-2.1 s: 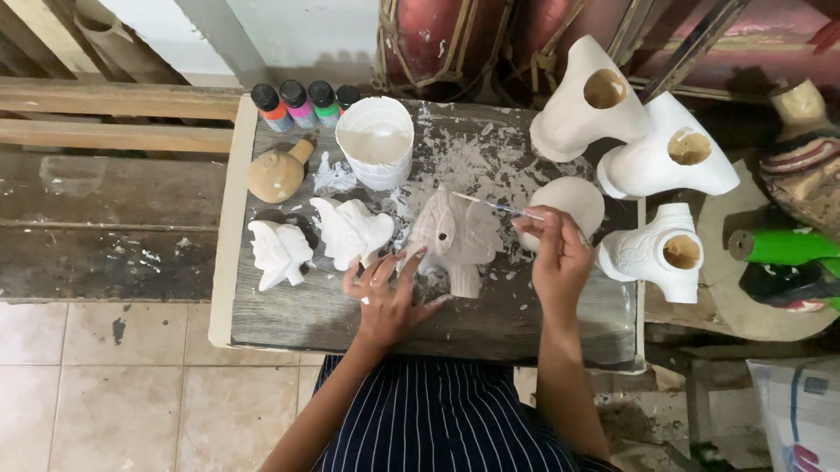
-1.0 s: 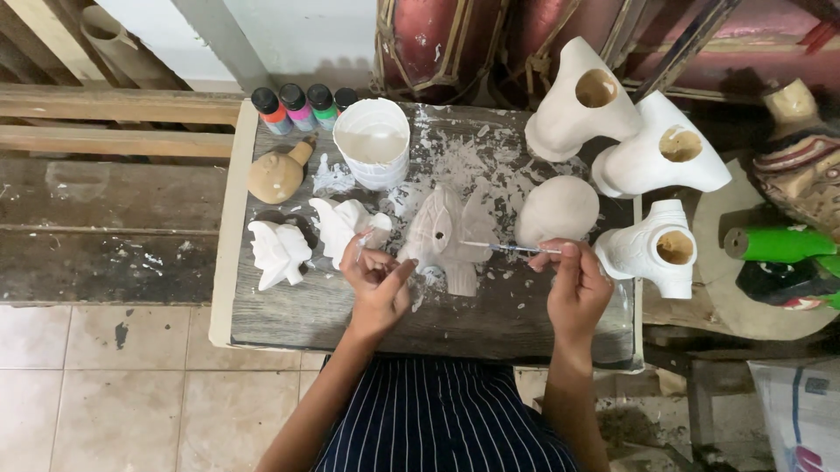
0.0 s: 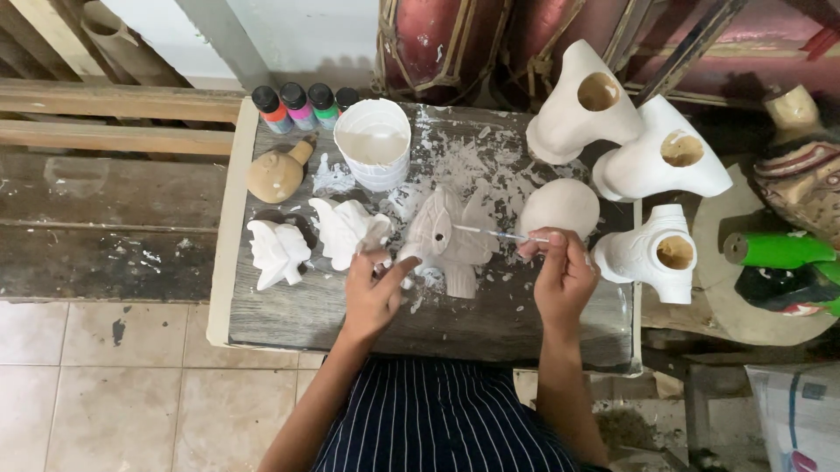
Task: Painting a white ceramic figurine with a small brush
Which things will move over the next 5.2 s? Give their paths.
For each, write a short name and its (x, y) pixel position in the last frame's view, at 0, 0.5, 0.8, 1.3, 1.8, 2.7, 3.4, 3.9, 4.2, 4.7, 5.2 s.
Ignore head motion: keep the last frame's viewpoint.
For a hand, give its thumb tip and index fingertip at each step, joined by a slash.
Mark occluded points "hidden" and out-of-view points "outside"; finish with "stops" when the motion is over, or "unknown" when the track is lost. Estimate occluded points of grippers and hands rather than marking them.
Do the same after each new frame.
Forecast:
small thin paintbrush: (505, 235) (513, 242) (516, 240) (521, 224) (516, 242) (515, 249) (517, 250) (534, 228) (535, 240) (537, 247) (540, 238)
left hand: (396, 263)/(414, 259) (393, 262)/(407, 252) (381, 259)/(402, 251) (411, 269)/(405, 261) (376, 265)/(382, 293) (390, 273)/(398, 239) (394, 271)/(391, 236) (401, 275)/(392, 239) (402, 274)/(391, 241) stops
right hand: (558, 231)/(531, 239) (575, 240)/(546, 246) (579, 240)/(549, 243) (582, 233)/(554, 236) (570, 241)/(542, 246) (571, 236)/(544, 248) (580, 234)/(552, 246) (595, 233)/(564, 238) (598, 236)/(568, 243) (602, 237)/(569, 247) (607, 235)/(574, 243)

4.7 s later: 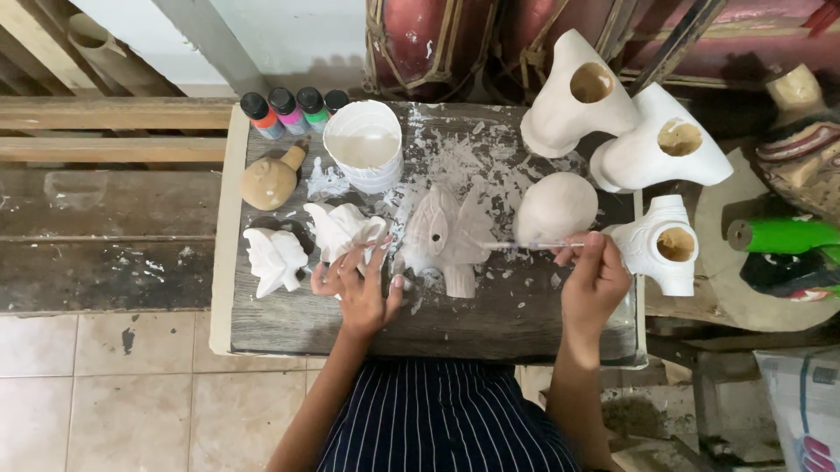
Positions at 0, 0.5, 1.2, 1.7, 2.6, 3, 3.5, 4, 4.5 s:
small thin paintbrush: (534, 245) (536, 236) (464, 231) (472, 191) (452, 209) (451, 195) (467, 205) (467, 220) (461, 221)
right hand: (599, 232)/(567, 244) (605, 231)/(571, 239) (499, 201)/(483, 220) (518, 175)/(494, 189) (486, 180)/(469, 200) (489, 176)/(470, 193) (508, 173)/(489, 196) (507, 186)/(487, 209) (494, 196)/(477, 217)

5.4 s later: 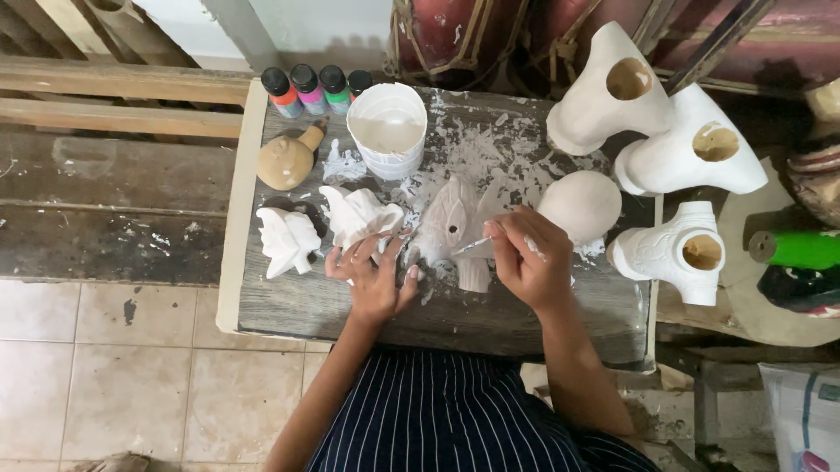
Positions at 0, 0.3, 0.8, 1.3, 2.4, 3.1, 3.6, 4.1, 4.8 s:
small thin paintbrush: (480, 241) (479, 223) (482, 241) (482, 209) (510, 260) (526, 277) (523, 284) (527, 270) (530, 265)
right hand: (488, 221)/(489, 241) (500, 207)/(488, 224) (498, 217)/(493, 238) (514, 194)/(494, 213) (547, 251)/(528, 266) (571, 283)/(549, 286) (576, 271)/(549, 284) (590, 264)/(558, 274) (594, 259)/(565, 269)

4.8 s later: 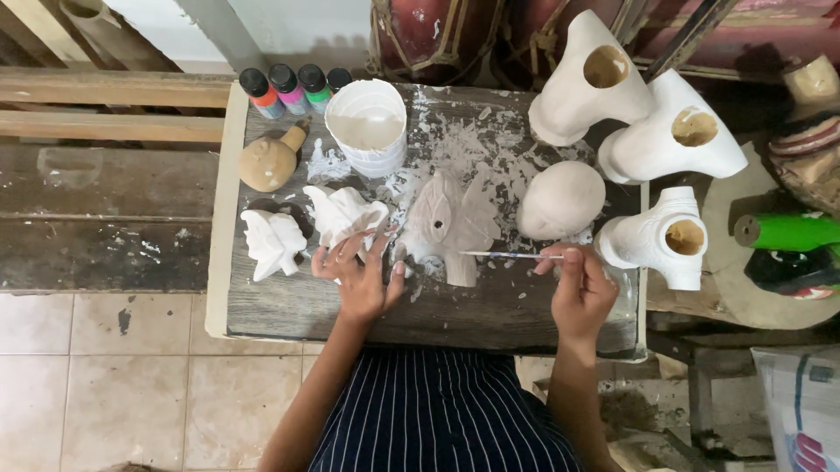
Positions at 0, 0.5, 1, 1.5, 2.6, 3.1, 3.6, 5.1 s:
small thin paintbrush: (513, 256) (518, 281) (521, 264) (525, 264) (516, 272) (480, 224) (469, 209) (453, 196)
right hand: (576, 247)/(548, 259) (581, 254)/(557, 269) (585, 253)/(557, 263) (591, 254)/(562, 263) (578, 257)/(550, 267) (527, 224)/(504, 230) (512, 195)/(490, 211) (491, 183)/(470, 200)

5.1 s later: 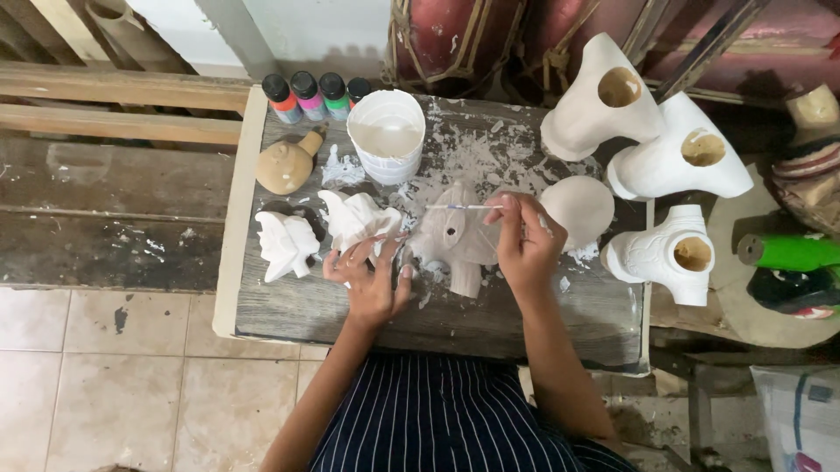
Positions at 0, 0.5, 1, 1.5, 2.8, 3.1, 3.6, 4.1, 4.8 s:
small thin paintbrush: (470, 206) (473, 205) (490, 206) (495, 215) (491, 212) (485, 204) (485, 231) (486, 243) (447, 123)
right hand: (508, 195)/(485, 211) (507, 190)/(485, 206) (534, 189)/(510, 202) (545, 189)/(519, 206) (535, 192)/(508, 208) (536, 196)/(508, 211) (529, 204)/(504, 221) (522, 206)/(503, 232) (500, 113)/(479, 118)

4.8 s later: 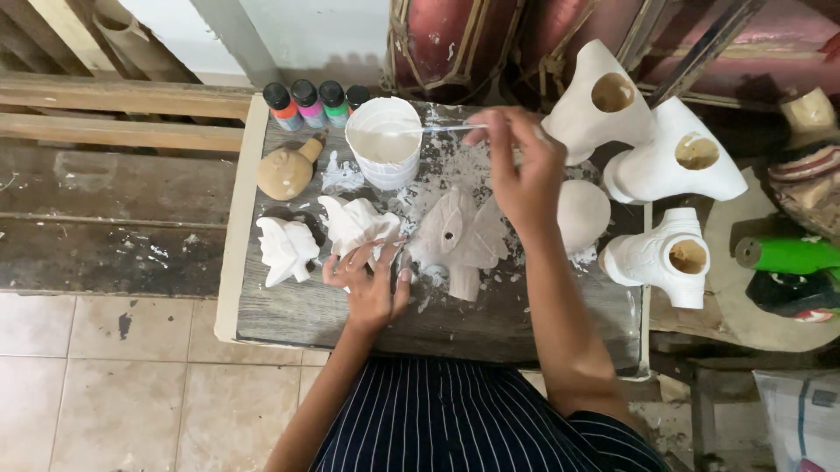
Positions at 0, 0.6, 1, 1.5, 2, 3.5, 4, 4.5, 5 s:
small thin paintbrush: (442, 128) (409, 120) (513, 168) (522, 204) (513, 196) (508, 185) (513, 189) (514, 194) (516, 199)
right hand: (494, 118)/(474, 124) (430, 104)/(427, 106) (592, 166)/(562, 172) (584, 202)/(557, 208) (566, 190)/(542, 197) (557, 172)/(531, 186) (568, 177)/(542, 189) (573, 178)/(547, 193) (579, 180)/(551, 196)

